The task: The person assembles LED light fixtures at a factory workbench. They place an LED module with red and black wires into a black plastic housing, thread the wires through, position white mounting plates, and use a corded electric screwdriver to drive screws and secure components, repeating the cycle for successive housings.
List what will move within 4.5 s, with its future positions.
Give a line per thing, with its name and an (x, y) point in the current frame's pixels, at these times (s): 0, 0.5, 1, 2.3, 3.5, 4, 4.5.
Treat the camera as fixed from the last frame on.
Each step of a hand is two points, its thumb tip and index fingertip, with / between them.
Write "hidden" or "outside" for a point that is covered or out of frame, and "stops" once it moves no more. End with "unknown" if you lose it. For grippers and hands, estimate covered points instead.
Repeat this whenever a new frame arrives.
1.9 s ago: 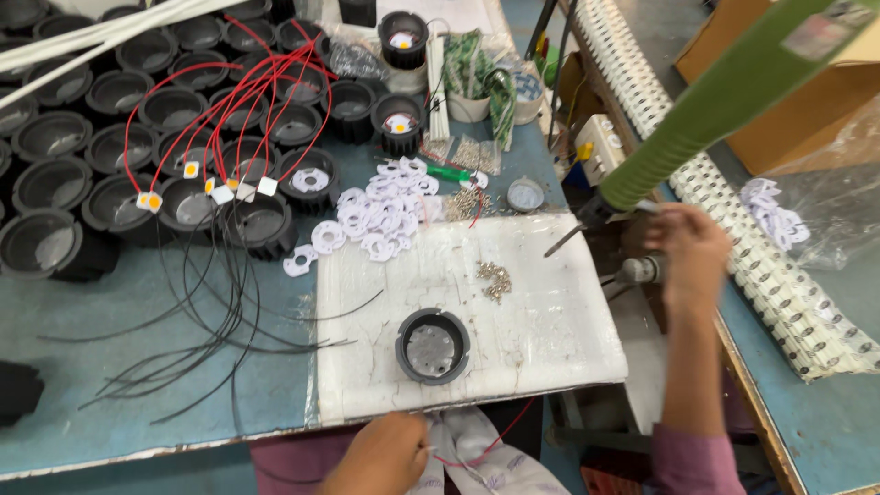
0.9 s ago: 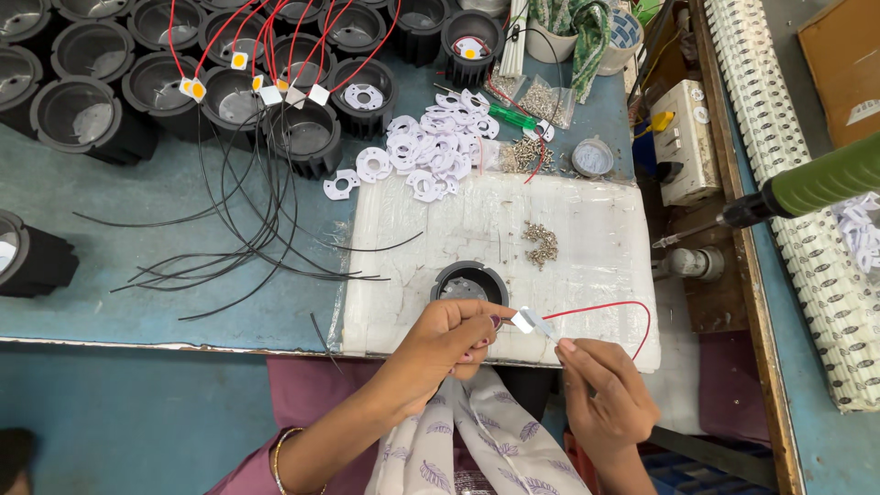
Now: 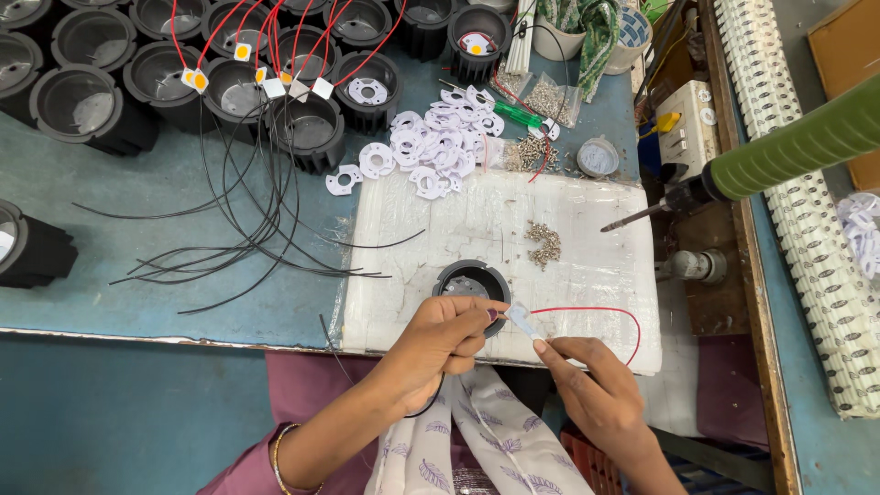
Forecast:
LED module with red and black wires: (517, 315) (514, 319) (523, 326) (513, 325) (483, 315) (468, 291) (461, 291)
small paste spatula: (533, 331) (534, 333) (555, 326) (593, 208) hidden hidden hidden
left hand: (486, 315)/(507, 316) (484, 312)/(504, 322) (494, 322)/(514, 327) (489, 322)/(510, 326) (458, 322)/(473, 304) (437, 309)/(456, 286) (424, 299)/(426, 291)
right hand: (551, 360)/(543, 339) (577, 368)/(554, 342) (589, 337)/(576, 321) (605, 230)/(605, 221) (523, 340)/(493, 312) (518, 329)/(478, 297) (510, 323)/(467, 297)

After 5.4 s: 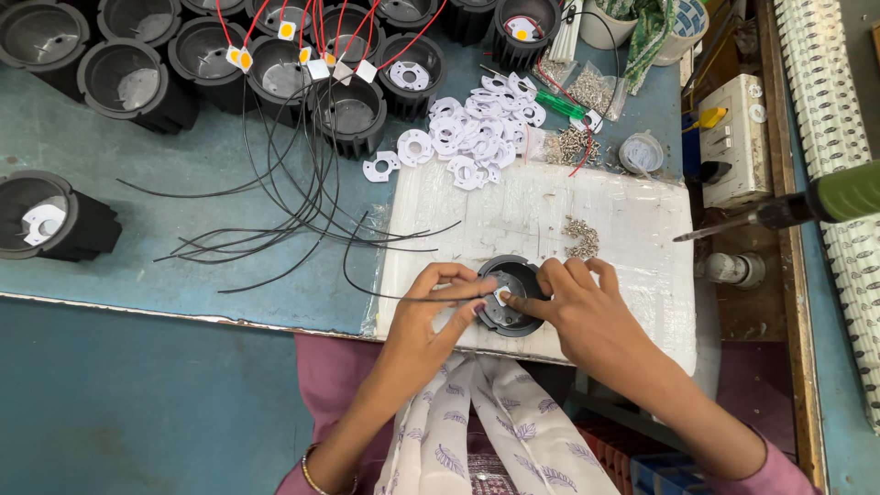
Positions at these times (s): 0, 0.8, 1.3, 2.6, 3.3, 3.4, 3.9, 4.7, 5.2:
white mounting plate: hidden (468, 168) (535, 215) (516, 308) (512, 309) (512, 308) (512, 302) (510, 307) (509, 313)
left hand: (478, 315)/(488, 281) (472, 314)/(482, 290) (446, 333)/(439, 333) (503, 286)/(506, 281) (512, 287)/(520, 286) (514, 288)/(521, 284) (509, 281)/(516, 280) (499, 292)/(515, 284) (508, 300)/(510, 288)
right hand: (563, 314)/(507, 294) (467, 190)/(461, 158) (522, 227)/(522, 208) (643, 264)/(629, 259) (633, 265)/(622, 261) (632, 264)/(622, 261) (629, 265)/(619, 262) (644, 333)/(639, 320) (488, 341)/(527, 273)

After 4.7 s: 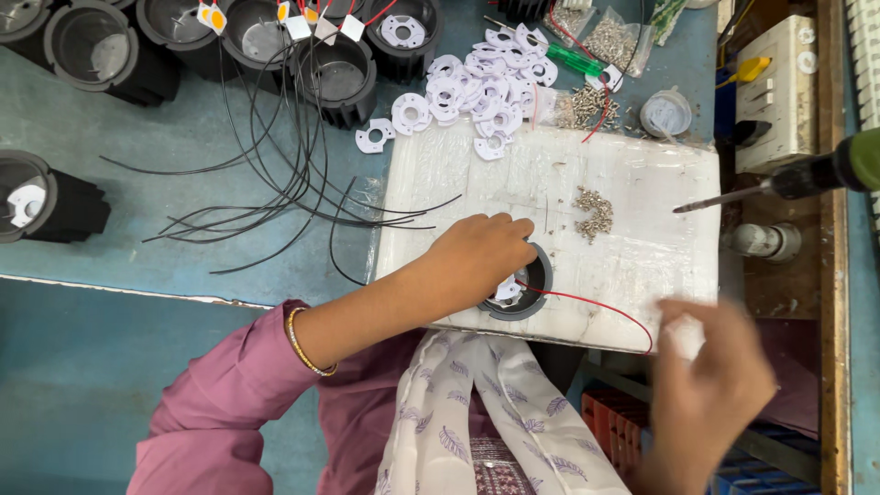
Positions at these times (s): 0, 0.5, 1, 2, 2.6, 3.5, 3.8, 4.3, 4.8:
black plastic housing: (516, 283) (509, 291) (502, 293) (509, 312) stops
LED module with red and black wires: (505, 285) (503, 292) (497, 295) (504, 313) stops
white mounting plate: (506, 290) (503, 297) (494, 303) (502, 319) stops
small metal screw: hidden hidden hidden hidden hidden (596, 229) (664, 210) (686, 223) (702, 228)
left hand: (494, 274)/(511, 266) (503, 283)/(505, 270) (478, 299)/(496, 280) (493, 312)/(509, 299) (486, 312)/(502, 299) (474, 318)/(500, 294) (474, 318)/(496, 297) (476, 315)/(498, 296) (487, 306)/(504, 297)
right hand: (648, 322)/(644, 308) (481, 326)/(525, 254) (497, 338)/(502, 254) (530, 348)/(505, 265) (578, 391)/(571, 330) (603, 234)/(600, 223) (660, 216)/(652, 208) (688, 221)/(686, 221) (701, 219)/(701, 229)

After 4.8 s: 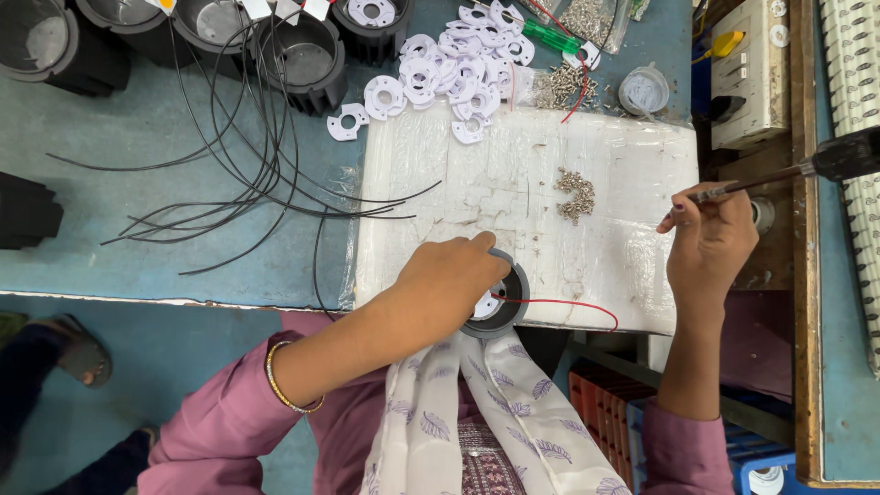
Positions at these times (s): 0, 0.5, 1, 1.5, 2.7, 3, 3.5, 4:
LED module with red and black wires: (484, 298) (484, 299) (481, 300) (486, 298) hidden hidden (484, 298) (467, 294)
white mounting plate: (485, 304) (485, 303) (481, 307) (487, 303) hidden hidden (484, 302) (467, 296)
green electric screwdriver: (850, 155) (850, 155) (845, 127) (757, 268) (652, 304) (654, 304) (745, 256) (733, 190)
small metal screw: (682, 202) (670, 192) (653, 185) (547, 296) (479, 297) (475, 299) hidden hidden
left hand: (473, 290)/(489, 279) (473, 291)/(489, 280) (473, 291)/(487, 280) (479, 288)/(491, 276) (476, 285)/(486, 271) (477, 284)/(487, 271) (473, 283)/(484, 273) (489, 229)/(486, 219)
right hand: (681, 192)/(681, 203) (680, 212)/(693, 185) outside (839, 256)/(815, 252) (841, 384)/(703, 259) (838, 378)/(691, 259) outside/(845, 257) outside/(732, 173)

